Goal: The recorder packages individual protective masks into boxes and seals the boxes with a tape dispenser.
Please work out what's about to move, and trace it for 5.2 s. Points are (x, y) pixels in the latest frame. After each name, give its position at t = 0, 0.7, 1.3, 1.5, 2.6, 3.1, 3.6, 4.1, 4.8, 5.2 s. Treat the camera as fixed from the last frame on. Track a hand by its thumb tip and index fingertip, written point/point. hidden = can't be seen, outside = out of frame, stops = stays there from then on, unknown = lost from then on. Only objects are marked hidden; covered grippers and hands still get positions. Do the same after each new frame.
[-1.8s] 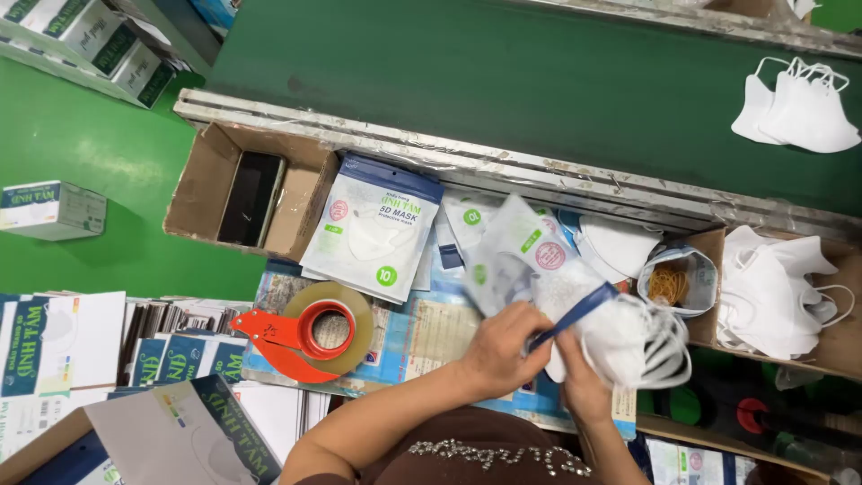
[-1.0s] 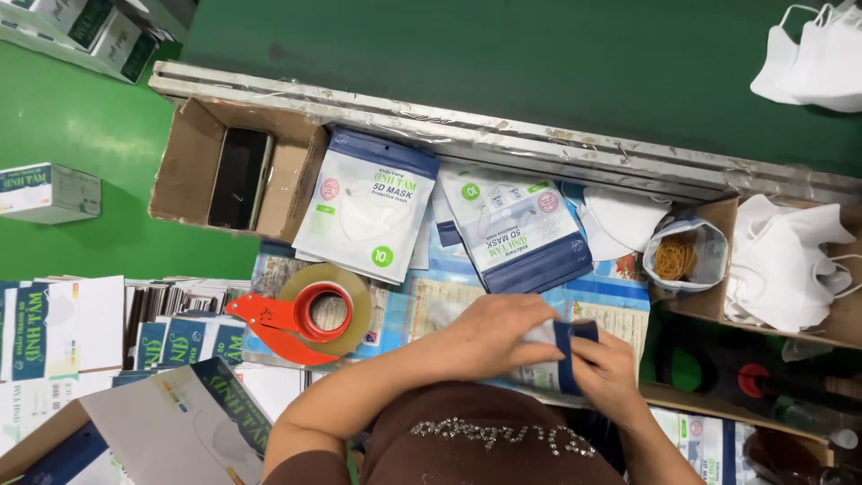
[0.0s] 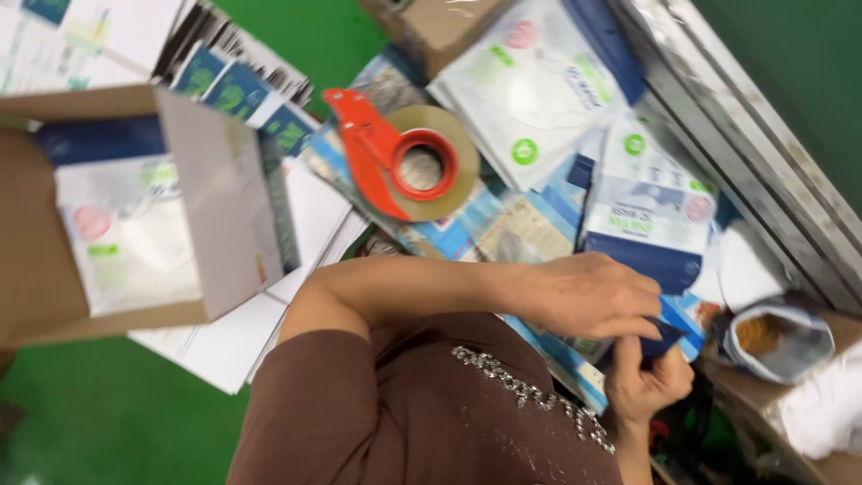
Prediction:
red tape dispenser: (407, 158) (407, 158) (407, 158) (407, 158) (407, 158) (407, 158) (407, 158) (407, 158) (423, 158) (215, 268)
printed cardboard mask box: (141, 216) (141, 216) (141, 216) (141, 216) hidden (192, 266) (199, 283) (146, 313) (224, 258) (233, 305)
white and blue mask pouch: (593, 317) (588, 292) (581, 265) (582, 153) (558, 94) stops
left hand: (650, 335)/(637, 320) (619, 310)/(620, 287) (628, 252)/(621, 223) (634, 106)/(632, 55) unknown
right hand: (629, 327)/(635, 324) (623, 293)/(629, 284) (619, 300)/(626, 306) (655, 195)/(644, 190) (397, 316)/(378, 300) (261, 374)/(185, 339) (295, 223)/(290, 221) (206, 303)/(168, 285) (404, 217)/(424, 171) (293, 276)/(287, 252)

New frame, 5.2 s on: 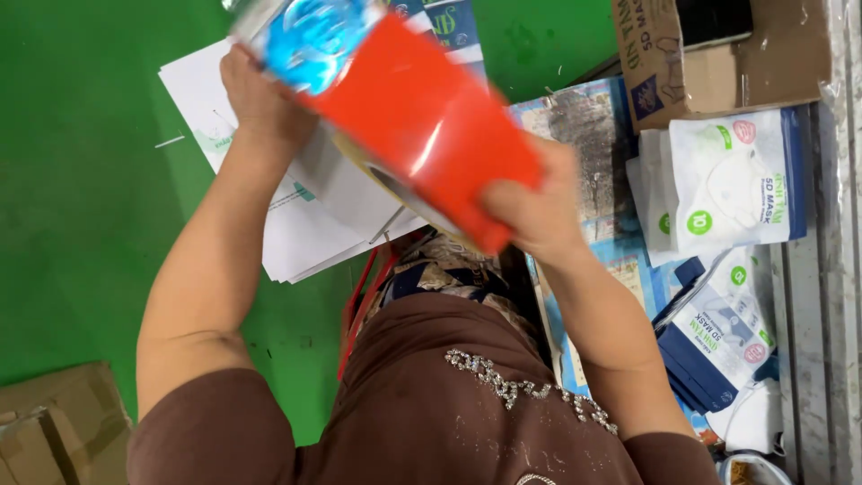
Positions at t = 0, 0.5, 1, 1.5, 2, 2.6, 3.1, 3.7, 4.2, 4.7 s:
red tape dispenser: (404, 128) (405, 127) (391, 147) (368, 148) (502, 251) (568, 192) (567, 183) stops
printed cardboard mask box: (343, 168) (329, 165) (329, 165) (325, 143) (369, 136) outside hidden hidden hidden hidden
stack of white masks: hidden hidden hidden hidden hidden outside outside outside (707, 410) (660, 459)
left hand: (328, 57)/(295, 42) (253, 0)/(296, 52) outside (267, 88)/(267, 98) (318, 72)/(299, 89) outside (567, 157)/(581, 145) (706, 383)/(742, 334) (607, 367)/(652, 343) (600, 387)/(628, 377)
right hand: (499, 186)/(483, 160) (475, 197)/(459, 159) (437, 187)/(437, 101) (344, 135)/(360, 98) (510, 278)/(515, 227) (506, 228)/(543, 186) outside outside (603, 398)/(651, 390) (582, 435)/(620, 416)

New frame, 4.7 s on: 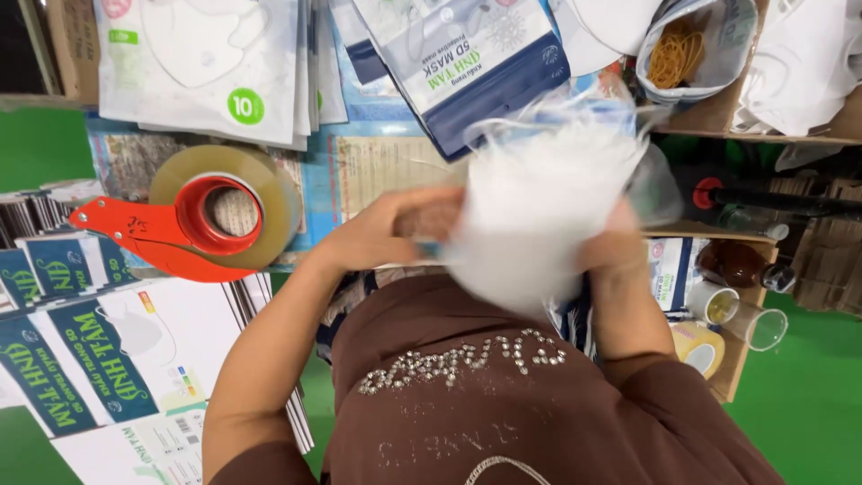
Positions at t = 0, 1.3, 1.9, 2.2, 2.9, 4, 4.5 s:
white and blue mask pouch: (465, 61) (467, 36) (454, 1) (458, 47) (468, 166) (457, 206) (441, 245)
stack of white masks: (539, 209) (608, 141) (613, 93) (577, 105) (576, 188) hidden hidden
left hand: (439, 249)/(458, 185) (483, 100)/(482, 98) (493, 80)/(487, 77) (474, 87)/(466, 72) (518, 222)/(525, 188) (492, 230)/(474, 156) (483, 212)/(470, 190)
right hand: (519, 249)/(519, 186) (555, 163)/(547, 143) (559, 120)/(564, 74) (524, 116)/(537, 82) (541, 212)/(541, 195) (510, 190)/(501, 188) (507, 198)/(507, 174)

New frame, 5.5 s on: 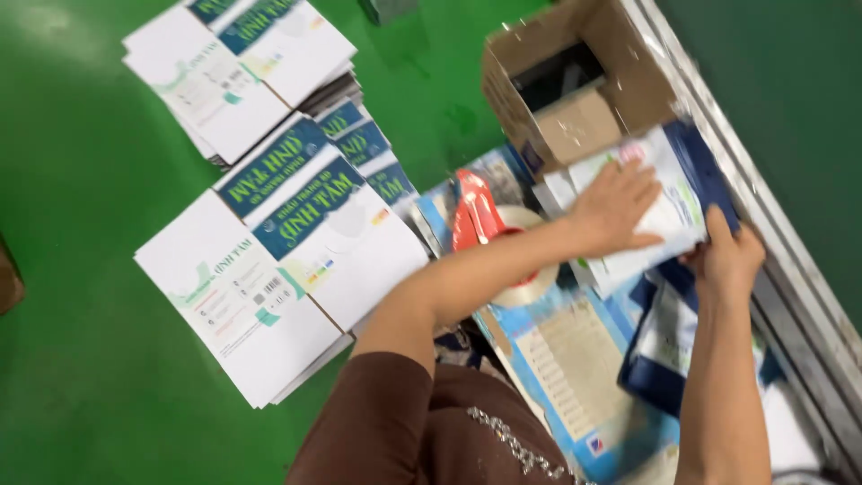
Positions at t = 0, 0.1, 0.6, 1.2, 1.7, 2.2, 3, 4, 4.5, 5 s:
printed cardboard mask box: (276, 256) (276, 256) (290, 249) (292, 244) (218, 242) (289, 240) (256, 282) (300, 214) (268, 256) (246, 279)
white and blue mask pouch: (653, 202) (648, 197) (634, 217) stops
left hand: (660, 239)/(657, 177) (657, 237)/(649, 178) (297, 195)/(259, 169) (229, 196)/(220, 178) (201, 229)/(196, 190) (300, 222)/(315, 204) (255, 221)/(214, 165) (253, 196)/(256, 136) (302, 279)/(263, 251) (120, 210)/(131, 203)
right hand: (715, 206)/(707, 220) (721, 217)/(708, 231) (445, 341)/(435, 321) (389, 310)/(386, 308) (388, 279)/(381, 243) (303, 172)/(329, 101) (399, 173)/(373, 121) (434, 146)/(416, 112) (376, 177)/(352, 150) (323, 300)/(308, 270)

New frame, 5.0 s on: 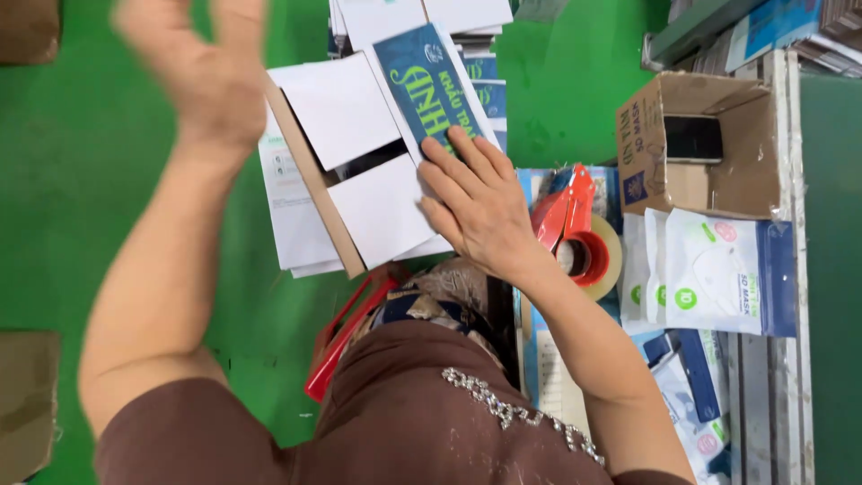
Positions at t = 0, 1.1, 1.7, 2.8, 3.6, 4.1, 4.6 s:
red tape dispenser: (576, 236) (581, 225) (457, 126) (491, 109) (505, 104) (530, 213) (577, 201)
printed cardboard mask box: (377, 148) (396, 144) (391, 179) (431, 176) (382, 114) (414, 95) (405, 96)
left hand: (305, 14)/(307, 13) (381, 44)/(340, 41) (366, 50)/(351, 31) unknown
right hand: (424, 205)/(425, 169) (548, 254)/(585, 233) (549, 154)/(526, 124) (556, 128)/(543, 92) (572, 87)/(542, 83) (482, 248)/(506, 206) (498, 254)/(556, 193)

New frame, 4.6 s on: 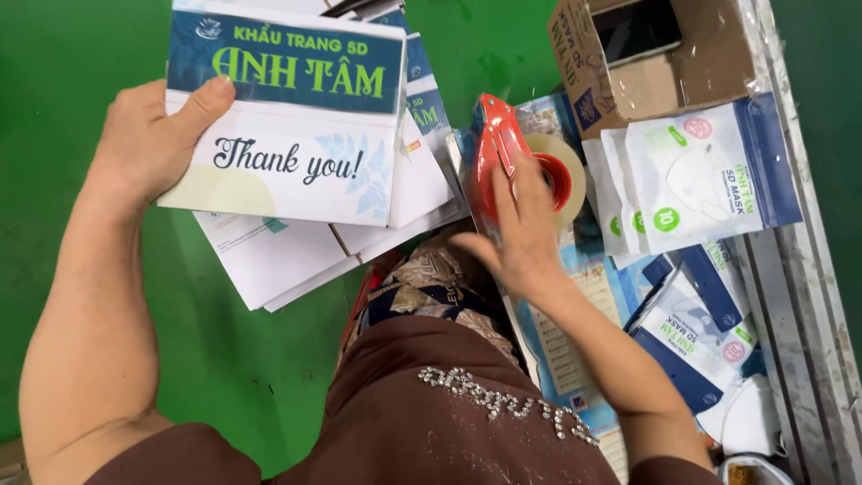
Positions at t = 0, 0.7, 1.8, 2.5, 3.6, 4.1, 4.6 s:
red tape dispenser: (525, 168) (521, 218) stops
printed cardboard mask box: (285, 115) (235, 240) (405, 143) (337, 176) stops
white and blue mask pouch: (718, 280) (718, 280) (718, 280) (718, 280) (718, 280) (670, 320) (676, 336)
stack of white masks: hidden hidden outside (586, 378) (512, 429) (597, 440) (591, 437)
left hand: (227, 90)/(224, 109) (86, 208)/(104, 185) (405, 246)/(413, 236) (573, 385)/(588, 363) (512, 409)/(528, 406) (646, 289)/(655, 290) (631, 342)/(638, 341)
right hand: (457, 242)/(500, 166) (430, 223)/(436, 151) outside (581, 428)/(638, 398) (521, 413)/(553, 389) (578, 418)/(573, 397) (569, 414)/(570, 401)

